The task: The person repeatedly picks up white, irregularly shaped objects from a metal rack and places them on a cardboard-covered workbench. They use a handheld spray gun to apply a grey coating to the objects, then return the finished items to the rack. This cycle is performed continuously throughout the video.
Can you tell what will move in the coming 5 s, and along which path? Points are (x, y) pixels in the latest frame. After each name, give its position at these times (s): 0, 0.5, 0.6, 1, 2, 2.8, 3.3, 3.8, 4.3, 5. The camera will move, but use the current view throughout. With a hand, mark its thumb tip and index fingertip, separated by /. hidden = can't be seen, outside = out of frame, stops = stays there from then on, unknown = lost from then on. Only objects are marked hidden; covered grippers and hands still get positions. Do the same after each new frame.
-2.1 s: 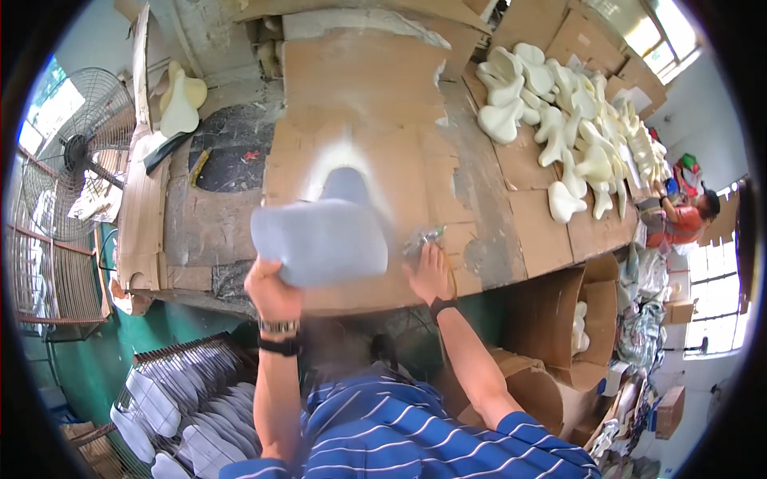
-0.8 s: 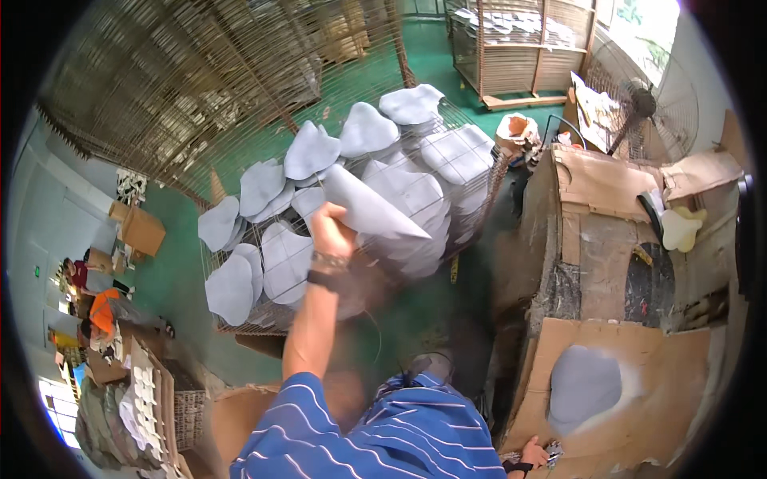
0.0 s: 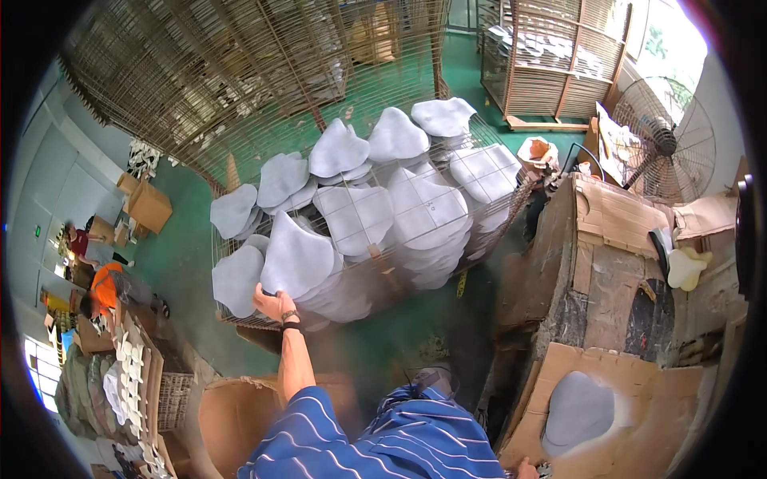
grey saddle-shaped cover: (578, 411) (578, 411) (578, 411) (578, 411) (555, 411) (557, 412) (578, 421) (557, 412) (562, 412) (565, 407)
left hand: (275, 294)/(257, 287) (268, 298)/(257, 295) (269, 295)/(261, 294) (359, 324)/(358, 319) (474, 299)/(476, 297) (588, 373)/(580, 379) (609, 391)/(608, 384) (563, 390)/(568, 378) (564, 384)/(572, 374) (564, 378)/(572, 367)
right hand: (528, 454)/(528, 471) (524, 458)/(530, 471) (516, 456)/(525, 472) (518, 460)/(531, 476) (560, 426)/(566, 434) (584, 437)/(587, 438) (591, 454)/(592, 452) (544, 443)/(544, 449) (552, 442)/(555, 446) (556, 438)/(558, 441)

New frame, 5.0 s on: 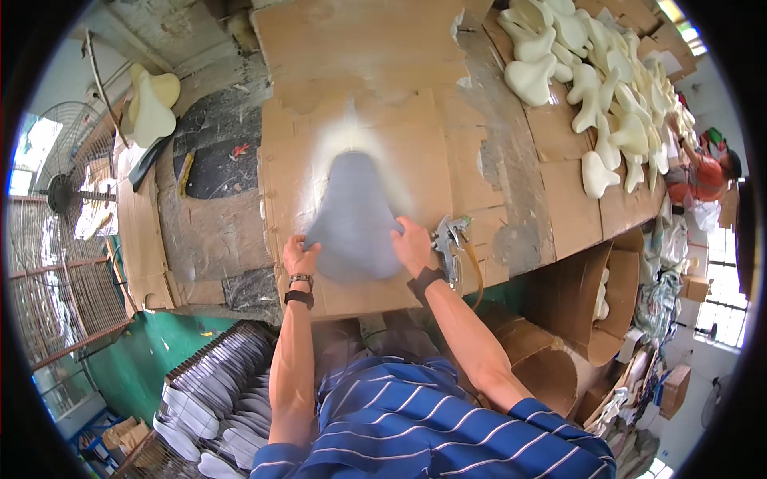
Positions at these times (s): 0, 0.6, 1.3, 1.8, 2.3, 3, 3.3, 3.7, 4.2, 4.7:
metal spray gun: (448, 239) (448, 239) (445, 234) (498, 325) (465, 451) (431, 478) (450, 471) outside (454, 456) (453, 457)
left hand: (319, 247)/(303, 240) (313, 248)/(296, 239) (343, 281)/(351, 271) (329, 268)/(335, 261) (303, 288)/(307, 282) stops
right hand: (393, 232)/(398, 221) (388, 232)/(397, 229) (436, 262)/(447, 252) (487, 339)/(491, 331) (461, 458)/(475, 430) (433, 472)/(447, 452) (447, 463)/(467, 445) (443, 476)/(454, 454) (451, 447)/(470, 427) (455, 450)/(467, 428)

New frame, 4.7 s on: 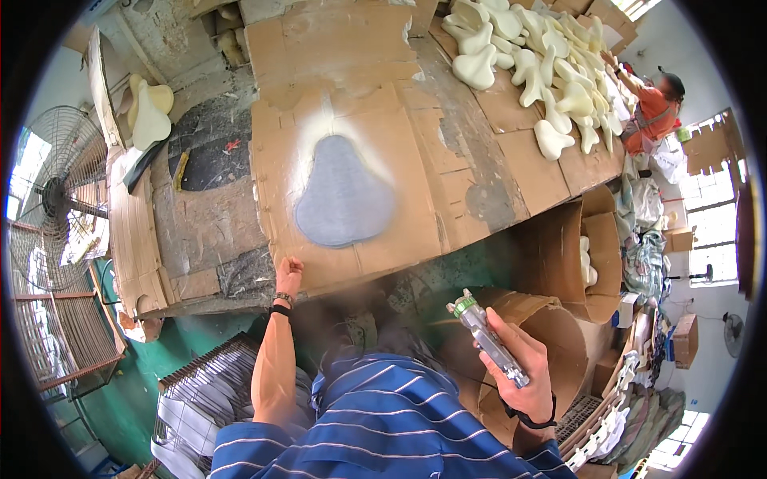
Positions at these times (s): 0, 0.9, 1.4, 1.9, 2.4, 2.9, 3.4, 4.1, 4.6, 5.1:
metal spray gun: (487, 338) (506, 349) (496, 352) (503, 347) (520, 342) (504, 309) (369, 209) (368, 203) (394, 185) (340, 254)
grey saddle-shaped cover: (342, 198) (342, 198) (342, 198) (342, 198) (342, 198) (344, 190) (354, 147) (284, 90) (201, 301) (214, 447)
left hand: (294, 275)/(298, 263) (294, 273)/(299, 264) (293, 274)/(298, 265) (294, 270)/(296, 264) (314, 239)/(305, 233) (314, 211)/(313, 211) (333, 136)/(338, 129) (237, 105)/(241, 80) (218, 359)/(199, 328) outside/(213, 475)
right hand: (486, 355)/(489, 313) (498, 369)/(506, 325) (488, 371)/(495, 331) (499, 366)/(505, 324) (514, 359)/(523, 317) (497, 324)/(502, 288) (375, 222)/(374, 209) (372, 210)/(368, 203) (394, 200)/(392, 193) (347, 266)/(348, 260)

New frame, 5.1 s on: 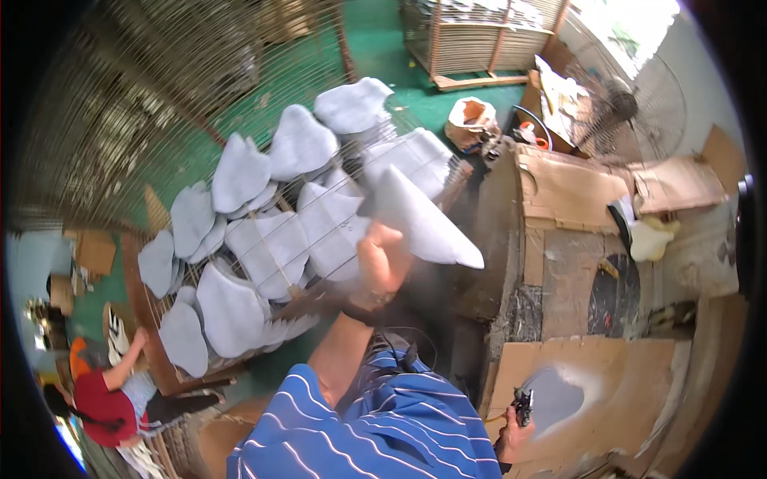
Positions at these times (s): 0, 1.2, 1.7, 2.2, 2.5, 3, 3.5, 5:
metal spray gun: (523, 406) (508, 384) (503, 403) (496, 429) outside outside outside outside
grey saddle-shaped cover: (422, 224) (275, 241) (275, 241) (275, 241) hidden hidden hidden hidden
left hand: (390, 235)/(399, 205) (274, 285)/(267, 276) (335, 260)/(332, 247) (430, 311)/(435, 306) (404, 312)/(409, 312) (414, 312)/(418, 310) (520, 374)/(527, 380) (462, 336)/(471, 342)
right hand: (512, 409)/(514, 409) (499, 382)/(506, 380) (480, 351)/(487, 339) (487, 432)/(509, 424) outside outside outside outside

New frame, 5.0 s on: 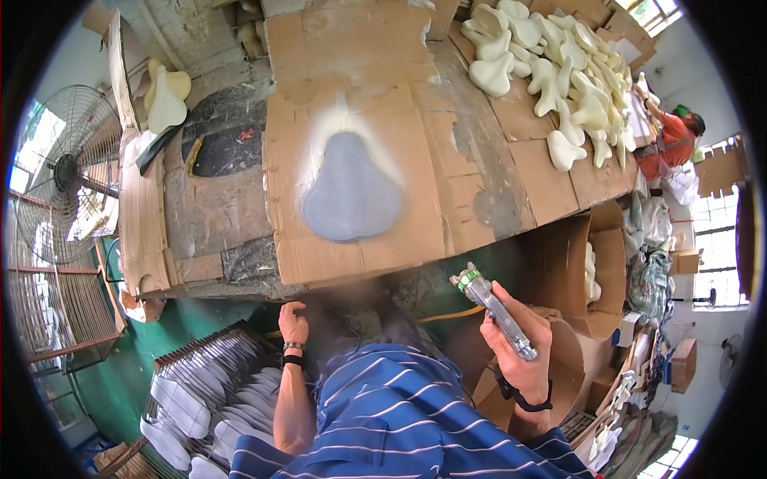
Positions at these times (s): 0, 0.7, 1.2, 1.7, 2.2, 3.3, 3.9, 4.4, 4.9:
metal spray gun: (494, 311) (507, 336) (490, 321) (503, 323) (501, 319) (504, 344) (507, 318) (453, 306) (413, 248)
grey saddle-shaped cover: (351, 192) (351, 192) (351, 192) (351, 192) (351, 192) (351, 192) (343, 189) (275, 117) (268, 224)
left hand: (296, 319)/(300, 307) (298, 321)/(302, 311) (297, 322)/(302, 312) (299, 318)/(304, 309) (301, 320)/(306, 310) (313, 232)/(308, 219) (320, 209)/(316, 207) (249, 133)/(250, 111) (218, 257)/(215, 215)
right hand: (483, 328)/(495, 286) (502, 351)/(508, 312) (483, 338)/(489, 294) (494, 339)/(503, 298) (492, 335)/(500, 292) (500, 354)/(507, 318) (501, 331)/(508, 299) (444, 320)/(444, 287) (412, 259)/(414, 228)

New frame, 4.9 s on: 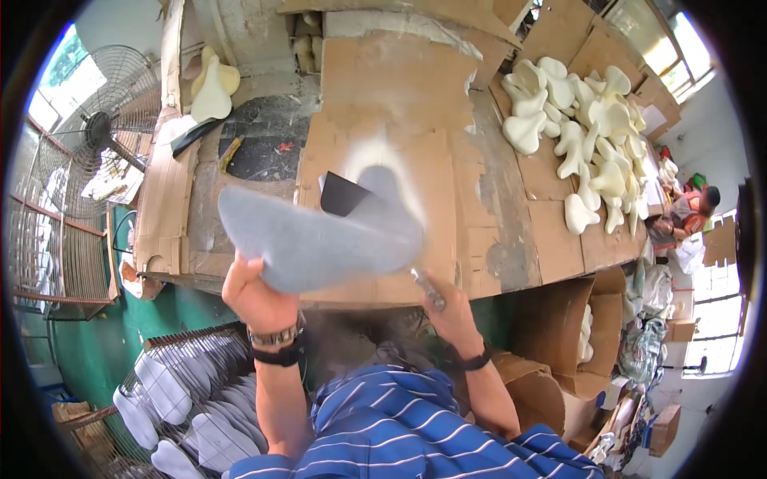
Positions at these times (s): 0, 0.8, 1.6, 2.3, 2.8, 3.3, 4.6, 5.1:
metal spray gun: (428, 289) (437, 222) stops
grey saddle-shaped cover: (312, 242) (198, 442) (212, 452) (214, 440) stops
grey saddle-shaped cover: (387, 206) (356, 213) (354, 215) (363, 203) (359, 182) (385, 224) (374, 223) (373, 221)
left hand: (254, 260)/(259, 220) (214, 434)/(197, 419) (254, 455)/(245, 472) (236, 454)/(233, 461) (243, 349)/(242, 341) (355, 236)/(367, 236) (338, 246)/(329, 245) (380, 269)/(375, 247)
right hand: (426, 298)/(433, 271) (378, 269)/(371, 247) (379, 287)/(375, 268) (367, 251)/(376, 236) (367, 193)/(361, 187) (412, 265)/(404, 246) (414, 257)/(416, 245) (431, 251)/(441, 238)

